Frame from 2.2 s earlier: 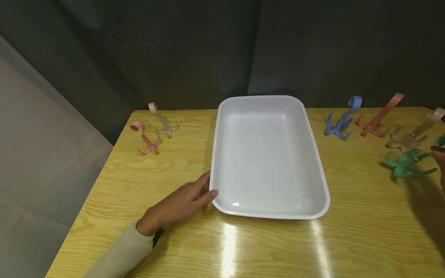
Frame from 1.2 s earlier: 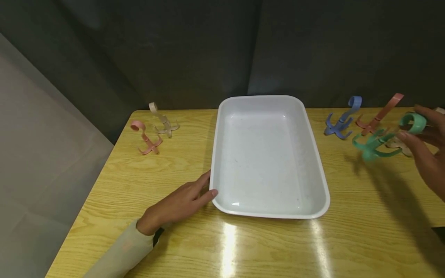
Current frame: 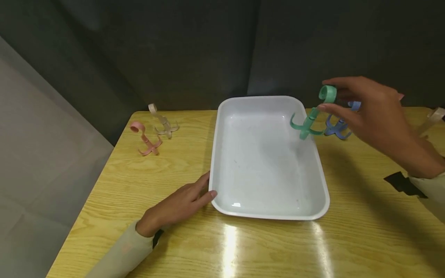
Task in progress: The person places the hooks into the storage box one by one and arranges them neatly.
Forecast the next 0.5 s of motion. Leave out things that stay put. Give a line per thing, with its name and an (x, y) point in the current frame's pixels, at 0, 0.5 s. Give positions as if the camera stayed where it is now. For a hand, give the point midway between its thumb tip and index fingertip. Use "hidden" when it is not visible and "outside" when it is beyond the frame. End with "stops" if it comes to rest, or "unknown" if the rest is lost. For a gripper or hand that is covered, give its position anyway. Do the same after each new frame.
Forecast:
green plastic hook: (312, 116) (280, 116)
right hand: (328, 98) (286, 101)

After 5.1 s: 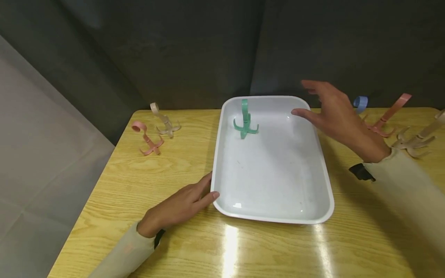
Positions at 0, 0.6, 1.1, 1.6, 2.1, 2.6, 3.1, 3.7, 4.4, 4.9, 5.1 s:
blue plastic hook: (360, 103) (360, 103) (360, 103) (360, 103) (347, 121) (348, 121) (348, 119) (345, 114) (341, 101) (328, 93) (319, 95)
right hand: (302, 100) (341, 94) (358, 98) (362, 99) (361, 101) (363, 100) (362, 100) (362, 93) (356, 79) (342, 71) (333, 74)

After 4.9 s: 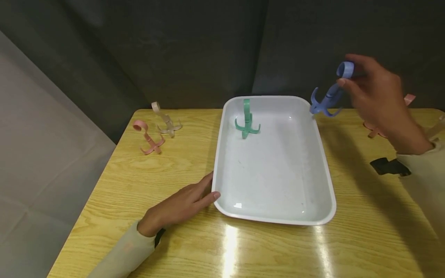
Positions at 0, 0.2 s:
blue plastic hook: (332, 93) (322, 95)
right hand: (346, 71) (336, 74)

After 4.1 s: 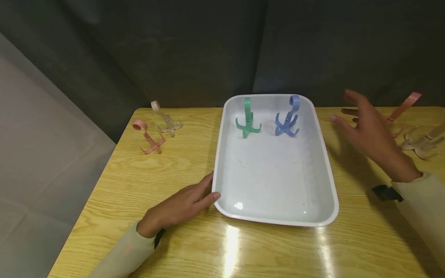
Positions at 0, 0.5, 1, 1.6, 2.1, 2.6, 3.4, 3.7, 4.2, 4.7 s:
pink plastic hook: (394, 117) (394, 117) (394, 117) (394, 117) (394, 117) (388, 119) (386, 117) (381, 118) (379, 119) (372, 118)
right hand: (344, 103) (367, 106) (385, 104) (407, 96) (412, 94) (411, 96) (412, 95) (407, 94) (404, 94) (399, 92)

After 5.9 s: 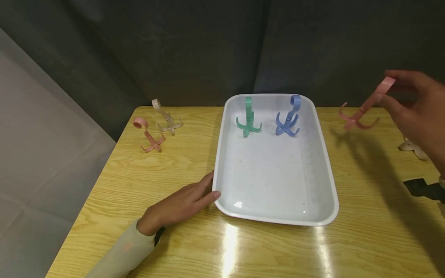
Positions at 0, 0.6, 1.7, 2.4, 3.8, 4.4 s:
pink plastic hook: (365, 107) (346, 111) (294, 130) (268, 145) (250, 145) (250, 145)
right hand: (385, 83) (361, 89) (303, 117) (273, 134) (254, 136) (254, 135)

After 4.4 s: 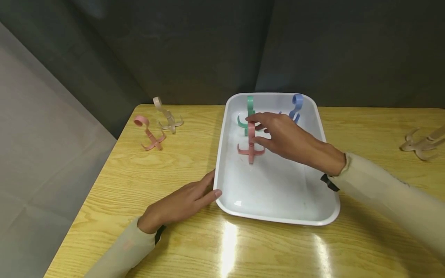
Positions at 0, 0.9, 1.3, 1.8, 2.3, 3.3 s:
right hand: (255, 135) (261, 133) (270, 128) (285, 124) (307, 116) (357, 111)

